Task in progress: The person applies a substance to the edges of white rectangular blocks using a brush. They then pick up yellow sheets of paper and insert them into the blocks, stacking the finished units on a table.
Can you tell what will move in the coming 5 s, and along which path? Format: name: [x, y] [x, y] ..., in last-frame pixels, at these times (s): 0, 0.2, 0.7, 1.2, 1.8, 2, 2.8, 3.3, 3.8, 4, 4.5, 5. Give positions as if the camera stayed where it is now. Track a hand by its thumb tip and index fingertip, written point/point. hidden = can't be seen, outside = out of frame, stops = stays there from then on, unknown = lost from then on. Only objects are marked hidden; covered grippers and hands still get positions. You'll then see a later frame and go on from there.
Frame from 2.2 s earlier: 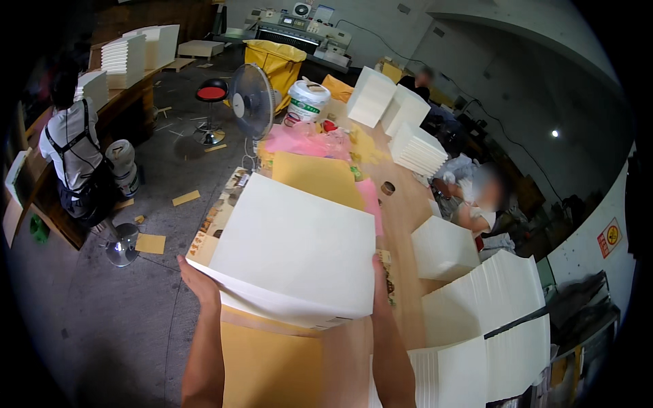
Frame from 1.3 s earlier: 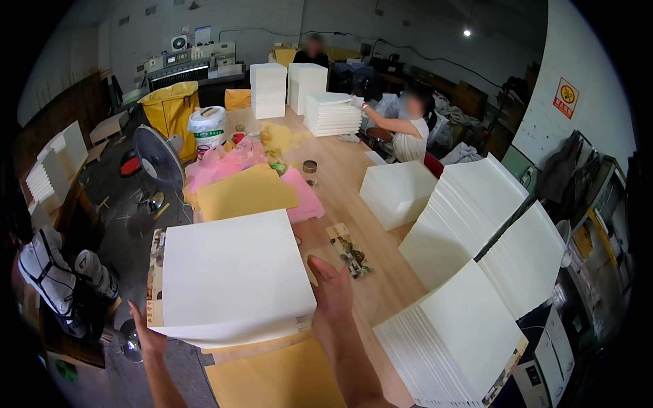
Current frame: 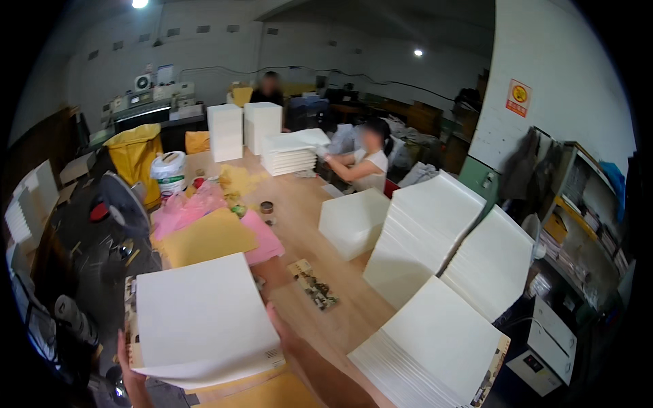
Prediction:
bundle of white book blocks: [445, 342] [445, 342] [445, 342] [445, 342] [445, 342] [445, 342] [445, 342] [436, 338] [428, 334] [423, 350] [364, 400] outside
left hand: [121, 333]/[137, 325] [128, 333]/[139, 330] outside outside outside/[455, 400] outside/[454, 402] [444, 407]/[447, 405] [442, 400]/[450, 398] [389, 381]/[404, 384] [350, 355]/[377, 353] outside outside
right hand: [273, 309]/[257, 305] [268, 304]/[246, 302] outside outside outside outside [467, 402]/[451, 402] [489, 355]/[474, 348] [483, 357]/[477, 350] [473, 387]/[472, 375] outside outside

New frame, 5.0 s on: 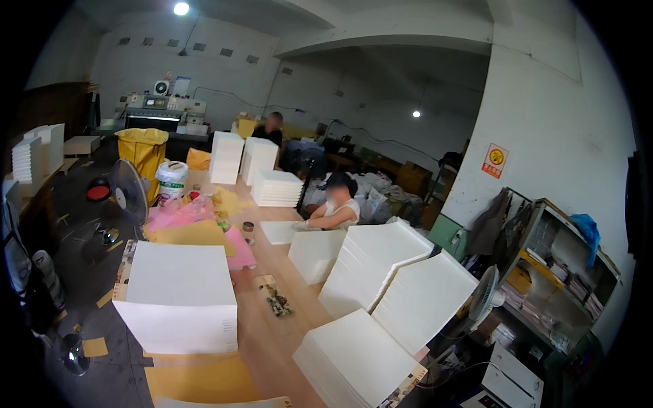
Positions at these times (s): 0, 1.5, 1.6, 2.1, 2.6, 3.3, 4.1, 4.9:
bundle of white book blocks: [219, 404] hidden hidden hidden hidden hidden outside outside

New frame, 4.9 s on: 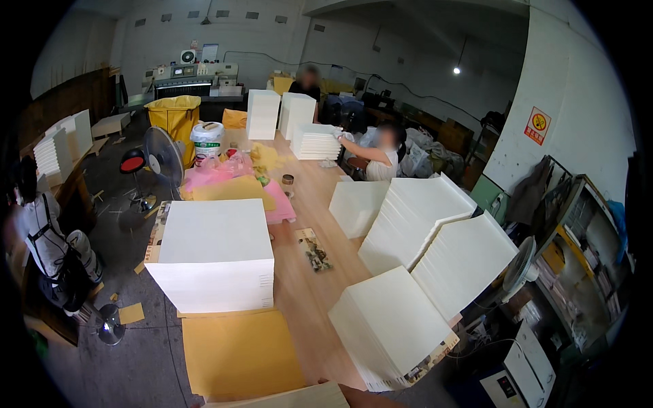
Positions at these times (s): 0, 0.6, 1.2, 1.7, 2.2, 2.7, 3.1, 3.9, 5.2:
bundle of white book blocks: [296, 399] [254, 392] [209, 229] [205, 226] [205, 222] [206, 220] [209, 215] [209, 209] [209, 209]
left hand: [219, 407]/[208, 384] outside/[200, 387] [144, 208]/[160, 215] [147, 202]/[163, 214] [132, 259]/[145, 251] [133, 260]/[140, 253] [129, 259]/[133, 251] [219, 359]/[208, 343] [200, 392]/[201, 393]

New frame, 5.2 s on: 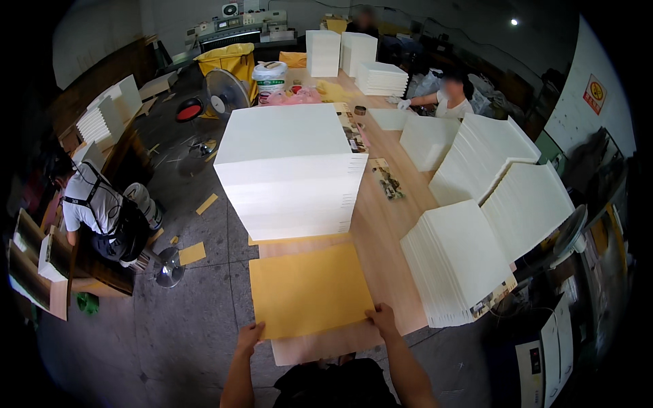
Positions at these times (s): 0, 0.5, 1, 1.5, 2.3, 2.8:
yellow paper sheet: [310, 290] [311, 291] [327, 284] stops
left hand: [263, 324]/[264, 326] [264, 324]/[263, 325] [313, 299]/[309, 288] [447, 316]/[455, 314] [454, 313]/[461, 313] [425, 299]/[424, 306]
right hand: [367, 312]/[370, 311] [365, 315]/[374, 309] [398, 354]/[400, 354] [426, 355]/[425, 355] [480, 307]/[471, 304] [483, 280]/[482, 287]

